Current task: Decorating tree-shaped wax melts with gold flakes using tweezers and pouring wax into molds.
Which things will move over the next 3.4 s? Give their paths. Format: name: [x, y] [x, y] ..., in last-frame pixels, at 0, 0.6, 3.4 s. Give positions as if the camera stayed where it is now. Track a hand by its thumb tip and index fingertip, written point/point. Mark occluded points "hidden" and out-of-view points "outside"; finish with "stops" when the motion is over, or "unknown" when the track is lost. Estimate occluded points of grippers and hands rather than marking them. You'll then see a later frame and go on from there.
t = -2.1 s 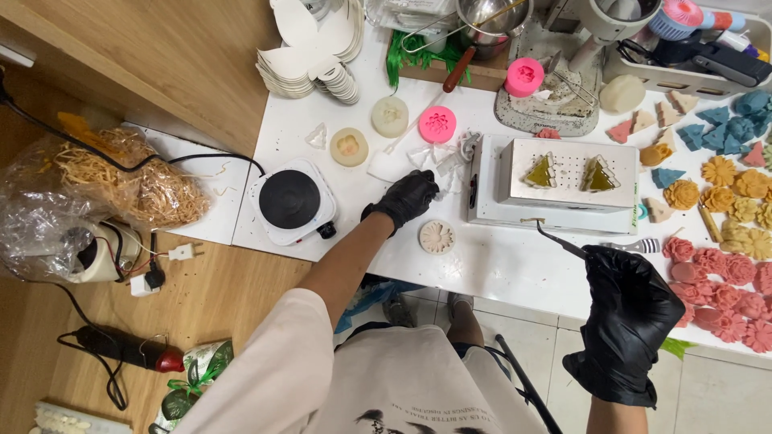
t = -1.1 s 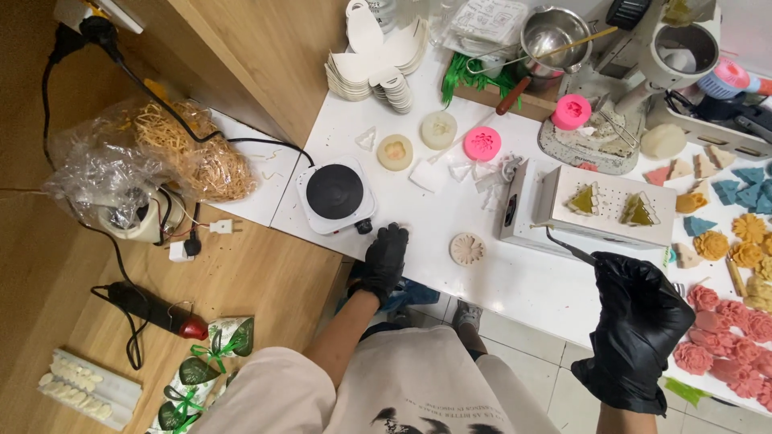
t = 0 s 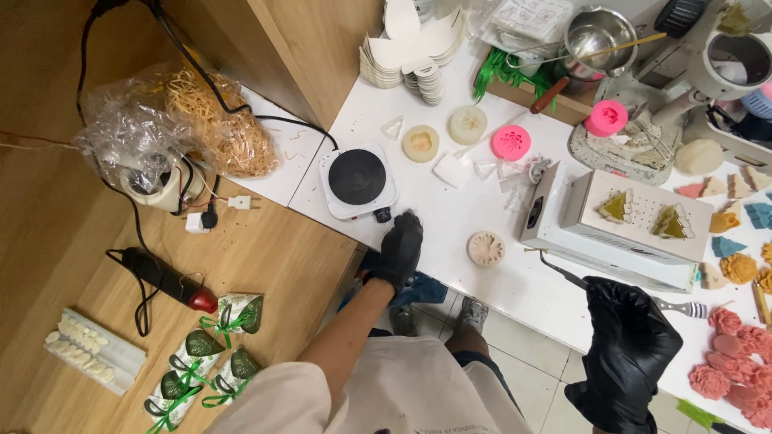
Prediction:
curved metal tweezers: [569, 276] [590, 299] [488, 236]
small crumpled white tissue: hidden [444, 218] [306, 229]
white power adapter with black connector: [199, 222] [199, 222] [239, 185]
left hand: [415, 229]/[410, 230] [443, 216]/[447, 215] [263, 185]/[240, 187]
right hand: [595, 295]/[601, 293] [613, 318]/[620, 314] [524, 267]/[527, 262]

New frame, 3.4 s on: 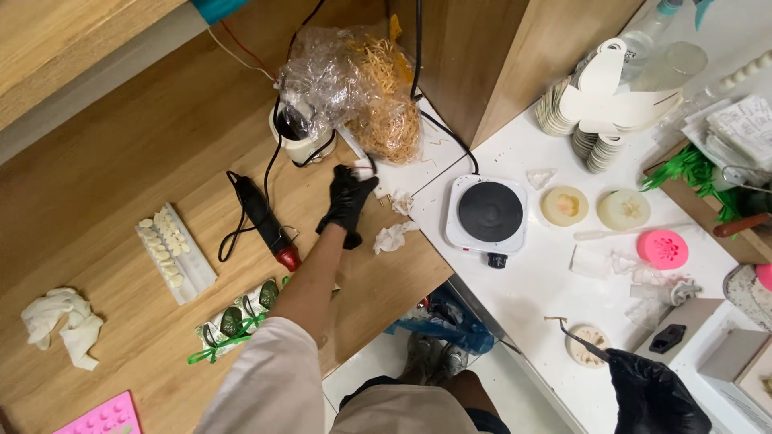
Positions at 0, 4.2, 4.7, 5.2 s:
curved metal tweezers: [590, 346] hidden hidden outside
small crumpled white tissue: [392, 237] [418, 303] [426, 317] [292, 225]
white power adapter with black connector: [363, 172] [390, 186] stops
left hand: [377, 180]/[356, 171] [403, 290]/[413, 277] [414, 314]/[428, 298] [292, 231]/[285, 220]

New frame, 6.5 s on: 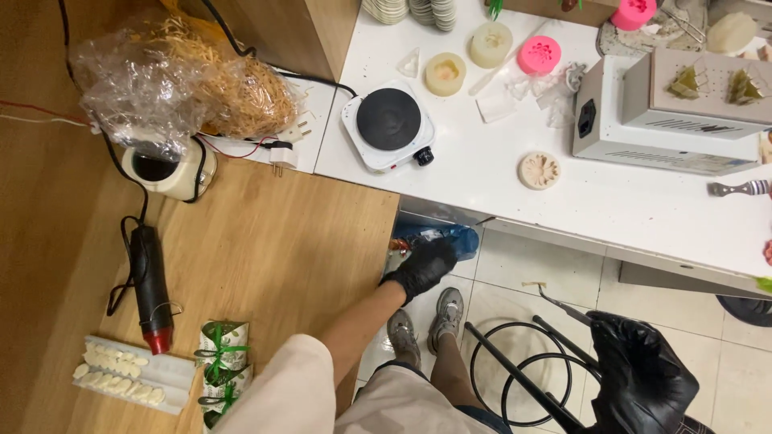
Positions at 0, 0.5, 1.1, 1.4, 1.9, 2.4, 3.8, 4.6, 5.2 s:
curved metal tweezers: [573, 312] [545, 302] [557, 273] [690, 230] outside [761, 91] outside outside outside
left hand: [448, 261]/[456, 253] [415, 240]/[421, 219] [386, 220]/[366, 187] [502, 206]/[499, 173] [674, 111]/[680, 79] [686, 102]/[691, 75] [706, 81]/[712, 65] [709, 89]/[707, 81] [689, 83]/[679, 84]
right hand: [600, 334]/[605, 323] [574, 319]/[579, 308] [587, 291]/[592, 280] [720, 251]/[730, 244] outside outside outside outside outside

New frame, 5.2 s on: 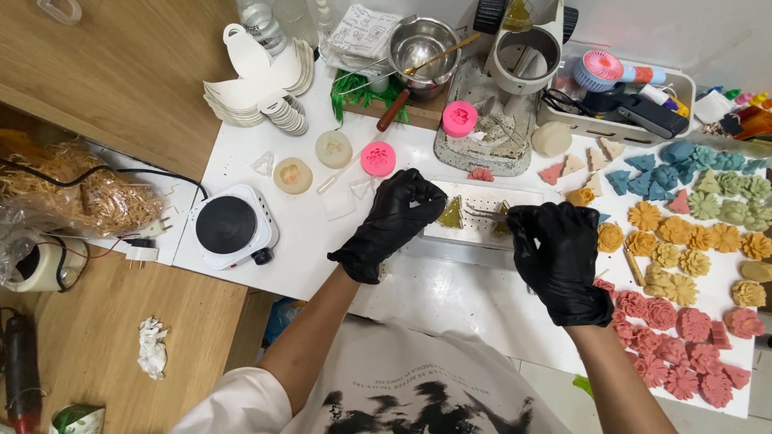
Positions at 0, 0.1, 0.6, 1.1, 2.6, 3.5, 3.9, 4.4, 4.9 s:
curved metal tweezers: [495, 215] [499, 217] [539, 228] [545, 233] [537, 226] [488, 222] stops
left hand: [441, 205]/[432, 206] [440, 202]/[434, 205] [446, 194]/[459, 199] [460, 206]/[482, 204] [460, 210]/[477, 205] [413, 225]/[410, 207] [415, 227]/[413, 211] [418, 228]/[419, 214] [424, 222]/[425, 209]
right hand: [514, 227]/[514, 216] [520, 230]/[520, 222] [566, 241]/[562, 227] [527, 232]/[528, 216] [515, 222]/[516, 210] [477, 224]/[474, 215] stops

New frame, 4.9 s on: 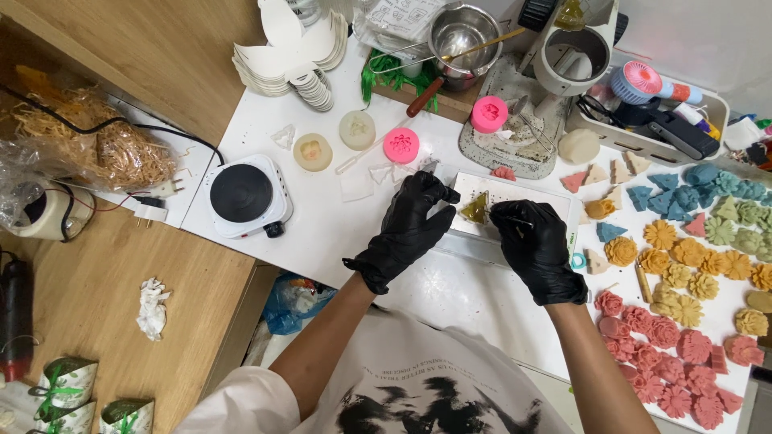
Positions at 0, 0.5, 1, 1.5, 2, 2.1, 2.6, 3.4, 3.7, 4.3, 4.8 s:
curved metal tweezers: [511, 219] [547, 194] [501, 172] [508, 173] [524, 209] [520, 208] [509, 177] [494, 224] [495, 231] stops
left hand: [449, 212]/[452, 199] [442, 210]/[443, 199] [422, 207]/[427, 197] [421, 209]/[426, 197] [425, 209]/[430, 198] [425, 209]/[430, 198] [422, 211]/[428, 201] [428, 210]/[432, 198] [437, 208]/[440, 198] [477, 198]/[473, 186] [477, 199]/[473, 189]
right hand: [501, 221]/[498, 211] [530, 198]/[526, 194] [486, 186]/[496, 178] [494, 186]/[501, 180] [507, 209]/[510, 207] [502, 207]/[508, 207] [495, 183]/[503, 180] [494, 217]/[494, 216] [490, 227]/[487, 222] stops

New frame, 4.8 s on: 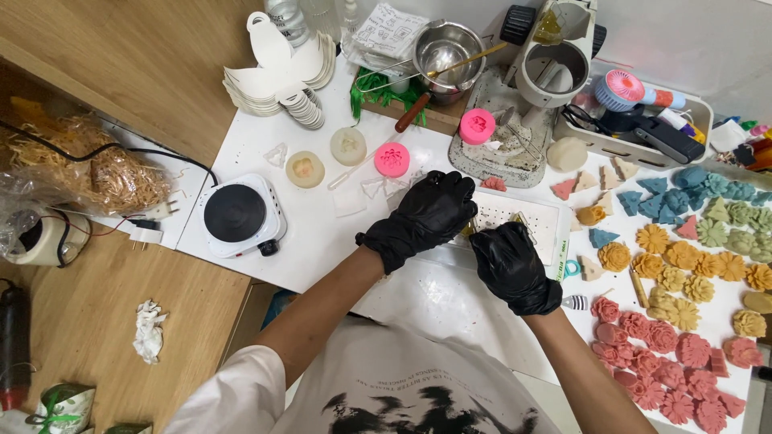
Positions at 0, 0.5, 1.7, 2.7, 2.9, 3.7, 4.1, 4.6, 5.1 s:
curved metal tweezers: [487, 247] [505, 257] [520, 222] [523, 218] [504, 206] [512, 195] [487, 193] [493, 226] [496, 247]
left hand: [468, 213]/[463, 203] [463, 217]/[458, 210] [466, 214]/[455, 203] [446, 205]/[440, 205] [427, 211]/[423, 210] [386, 233]/[391, 224] [393, 237]/[396, 232] [396, 237]/[398, 234] [416, 236]/[420, 224]
right hand: [482, 247]/[475, 237] [497, 250]/[498, 246] [499, 221]/[503, 218] [500, 218]/[506, 215] [488, 211]/[495, 206] [490, 206]/[499, 201] [474, 204]/[482, 193] [489, 226]/[493, 225] [486, 243]/[480, 237]

